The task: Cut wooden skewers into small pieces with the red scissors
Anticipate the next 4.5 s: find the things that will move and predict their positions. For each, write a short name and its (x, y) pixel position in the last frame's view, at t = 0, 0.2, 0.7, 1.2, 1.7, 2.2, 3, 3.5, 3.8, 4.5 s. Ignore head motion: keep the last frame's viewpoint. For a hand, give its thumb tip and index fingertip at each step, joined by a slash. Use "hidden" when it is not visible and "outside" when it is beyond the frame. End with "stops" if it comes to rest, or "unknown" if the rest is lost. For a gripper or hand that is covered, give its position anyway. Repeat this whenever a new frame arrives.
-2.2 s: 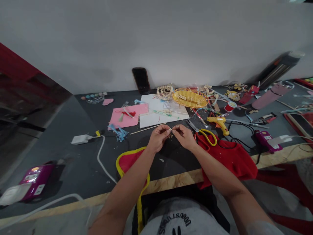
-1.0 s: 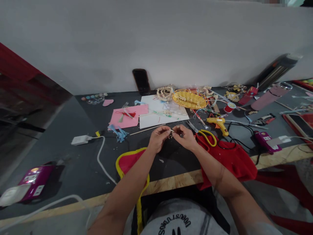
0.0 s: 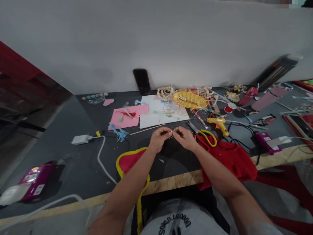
left hand: (173, 133)/(170, 132) (173, 133)/(171, 131) (172, 133)/(171, 131) (172, 133)/(171, 126) (166, 128)/(166, 129) (166, 129)/(163, 126) (174, 134)/(173, 134) (171, 131)/(170, 132) (173, 132)/(172, 133) (173, 133)/(173, 133)
right hand: (173, 133)/(174, 136) (173, 133)/(174, 136) (174, 134)/(174, 135) (176, 130)/(176, 132) (178, 128)/(178, 130) (177, 128)/(178, 131) (175, 133)/(175, 134) (176, 132)/(175, 131) (175, 133)/(174, 132) (175, 132)/(176, 134)

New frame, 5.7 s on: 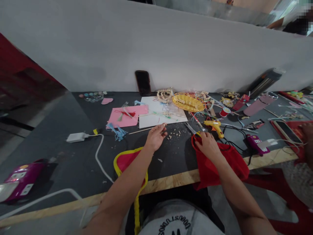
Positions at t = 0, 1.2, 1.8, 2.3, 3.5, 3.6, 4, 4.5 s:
scissors with red and yellow handles: (197, 135) (173, 135) (173, 135) (173, 135) (176, 136) stops
left hand: (164, 126)/(163, 126) (165, 125)/(165, 125) (167, 127)/(168, 126) (167, 127)/(168, 127) (169, 131)/(167, 129) stops
right hand: (198, 141)/(199, 136) (168, 145)/(172, 127) (169, 145)/(173, 128) (170, 145)/(172, 129) (172, 145)/(175, 129) stops

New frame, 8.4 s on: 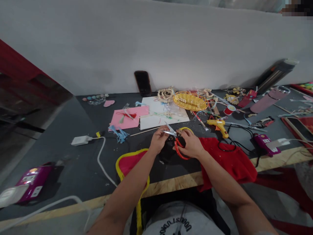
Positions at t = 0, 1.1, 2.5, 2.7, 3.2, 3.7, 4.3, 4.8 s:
scissors with red and yellow handles: (177, 137) (177, 137) (184, 132) (184, 132) (186, 130) (185, 132) stops
red heart-shaped fan with yellow trim and handle: (132, 164) (132, 164) (132, 164) (132, 164) (132, 164) (136, 171) (137, 170) (130, 171)
left hand: (170, 133)/(169, 135) (171, 133)/(169, 134) (168, 134)/(164, 120) (167, 133)/(163, 120) (171, 133)/(168, 120) (152, 165)/(147, 149) (151, 173)/(148, 156) (139, 179)/(142, 160)
right hand: (174, 147)/(177, 131) (174, 148)/(176, 131) (180, 137)/(184, 125) (180, 137)/(184, 125) (182, 135)/(186, 124) (180, 137)/(184, 126) (179, 139)/(183, 127) (179, 140)/(182, 128)

